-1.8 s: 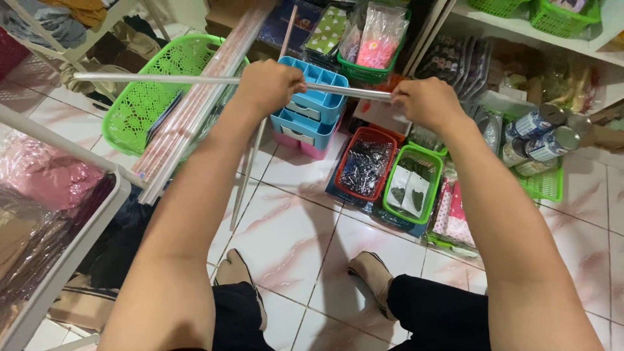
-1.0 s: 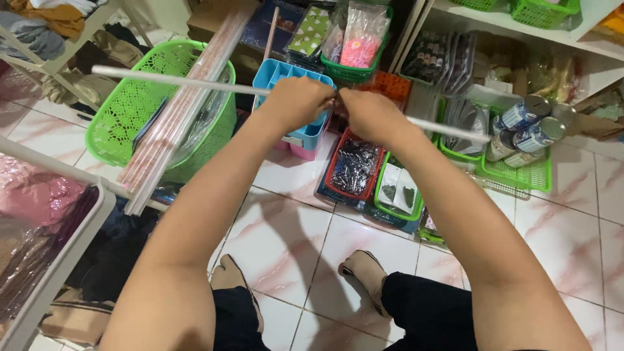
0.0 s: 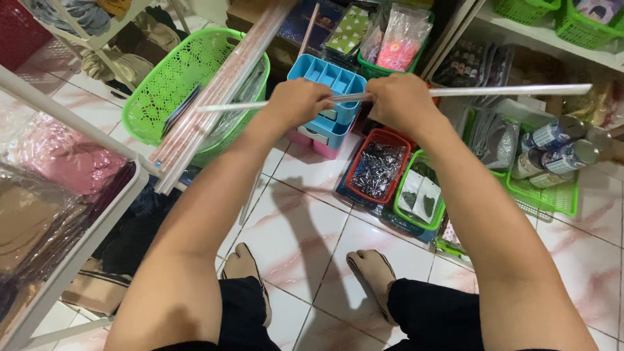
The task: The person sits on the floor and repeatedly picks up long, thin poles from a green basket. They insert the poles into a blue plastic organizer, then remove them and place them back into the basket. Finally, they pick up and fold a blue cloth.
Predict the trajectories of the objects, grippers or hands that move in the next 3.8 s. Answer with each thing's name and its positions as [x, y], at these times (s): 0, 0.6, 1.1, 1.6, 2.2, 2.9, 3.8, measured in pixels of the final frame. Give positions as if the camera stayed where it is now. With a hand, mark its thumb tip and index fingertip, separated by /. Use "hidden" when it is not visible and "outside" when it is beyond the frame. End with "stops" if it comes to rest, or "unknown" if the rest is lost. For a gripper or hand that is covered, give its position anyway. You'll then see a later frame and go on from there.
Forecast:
long thin white pole: [390, 95] [316, 78] [236, 95] [260, 100] [246, 98] hidden hidden
long thin pinkish pole: [281, 109] [281, 109] [281, 109] [247, 94] [212, 79] [198, 72] [80, 94]
left hand: [334, 107]/[329, 101] [273, 129]/[275, 130] [236, 130]/[227, 127] [275, 142]/[269, 134] [239, 119]/[237, 115] [227, 125]/[231, 118] [222, 151]/[223, 141]
right hand: [374, 104]/[373, 98] [330, 67]/[326, 58] [268, 116]/[270, 111] [279, 136]/[280, 138] [270, 111]/[273, 106] [259, 89]/[270, 81] [247, 129]/[232, 119]

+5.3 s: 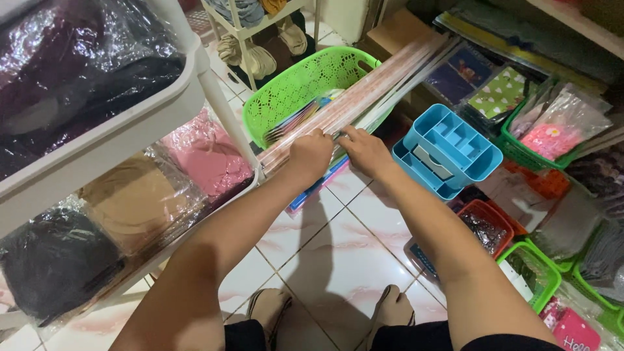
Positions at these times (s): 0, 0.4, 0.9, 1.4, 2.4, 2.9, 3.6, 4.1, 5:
right hand: [350, 152]/[340, 144] [349, 153]/[339, 143] [346, 154]/[335, 141] [347, 151]/[338, 140] [345, 148]/[336, 134] [344, 151]/[335, 137] [345, 153]/[336, 139] [346, 153]/[336, 135] [346, 156]/[333, 134]

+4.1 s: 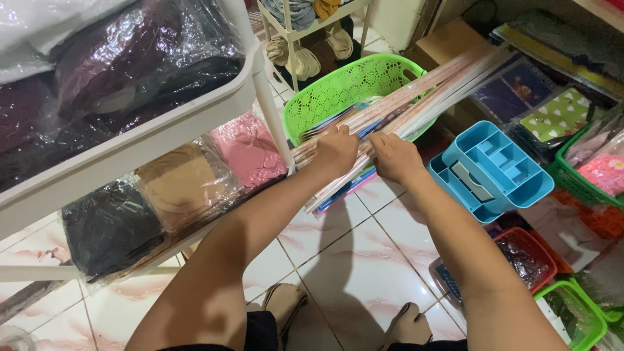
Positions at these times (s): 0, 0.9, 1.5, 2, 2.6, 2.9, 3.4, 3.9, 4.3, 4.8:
bundle of pink and white poles: [395, 115] [395, 112] [397, 114] [398, 111] [402, 108] [401, 108] [399, 109] [401, 111] [401, 110] [376, 122]
left hand: [350, 147]/[350, 144] [352, 142]/[352, 134] [360, 136]/[341, 118] [350, 161]/[343, 130] [358, 169]/[346, 136] [358, 171]/[349, 134] [345, 161]/[347, 134] [349, 158]/[352, 129] [386, 178]/[368, 112] [479, 171]/[488, 115]
right hand: [379, 158]/[370, 139] [378, 161]/[367, 137] [376, 159]/[368, 136] [384, 142]/[397, 112] [389, 122]/[411, 112] [387, 123]/[407, 119] [377, 119]/[382, 112] [381, 122]/[380, 118] [392, 125]/[392, 130] [496, 130]/[500, 124]

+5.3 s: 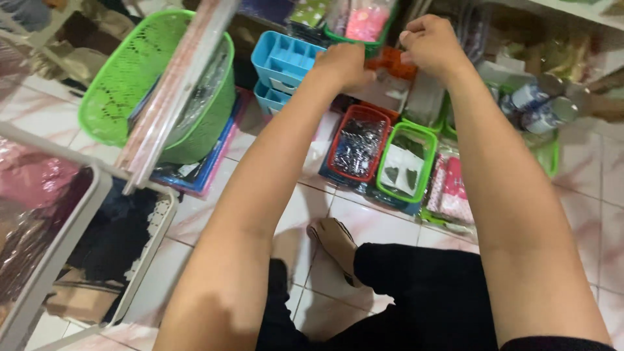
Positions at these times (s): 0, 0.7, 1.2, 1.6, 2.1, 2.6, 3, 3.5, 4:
blue and dark gray cloth: hidden [517, 297] [517, 297] [517, 297] [472, 305] [548, 217] [463, 199] [449, 219] [453, 208]
left hand: [371, 78]/[358, 58] [433, 137]/[423, 125] [427, 172]/[422, 162] [445, 200]/[444, 197] [428, 229]/[428, 228] [493, 233]/[492, 226] [437, 204]/[443, 189] [423, 222]/[425, 217] [427, 212]/[441, 200]
right hand: [402, 32]/[407, 25] [481, 130]/[486, 124] [483, 179]/[485, 175] [491, 216]/[492, 207] [452, 293]/[450, 277] [521, 197]/[519, 193] [453, 243]/[457, 247] [419, 264]/[421, 266] [488, 213]/[489, 214]

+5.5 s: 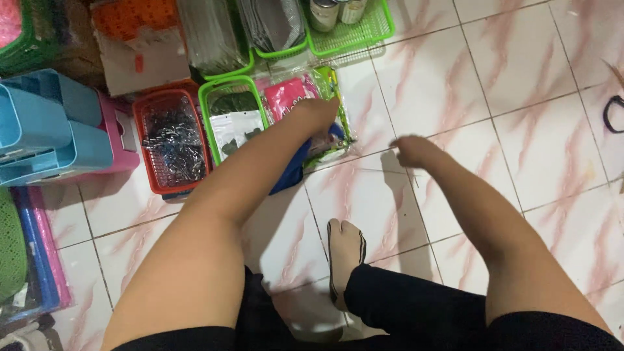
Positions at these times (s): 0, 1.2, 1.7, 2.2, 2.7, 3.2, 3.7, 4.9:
blue and dark gray cloth: [300, 162] [444, 189] [398, 133] [367, 117] [256, 65] [107, 222] [24, 239] outside
left hand: [323, 131]/[332, 106] [352, 137]/[356, 128] [356, 119]/[359, 111] [341, 120]/[351, 83] [200, 30]/[187, 19] [112, 27]/[110, 23] [22, 114]/[34, 80] outside
right hand: [400, 158]/[391, 147] [429, 168]/[435, 159] [413, 147]/[402, 135] [381, 96]/[366, 82] outside [146, 72]/[149, 64] outside [20, 74]/outside

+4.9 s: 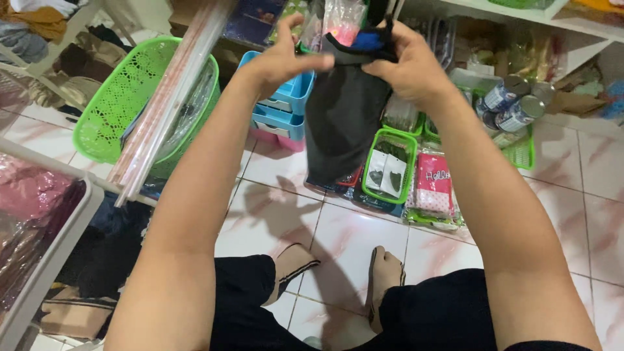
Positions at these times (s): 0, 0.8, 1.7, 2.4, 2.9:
blue and dark gray cloth: [346, 109] [340, 120] [313, 163] [288, 194] [278, 195]
left hand: [321, 60]/[301, 29] [321, 104]/[315, 86] [288, 140]/[290, 129] [280, 159]/[265, 147] [338, 86]/[326, 94]
right hand: [365, 69]/[364, 43] [363, 121]/[382, 94] [331, 127]/[334, 124] [318, 164]/[333, 154] [349, 101]/[351, 100]

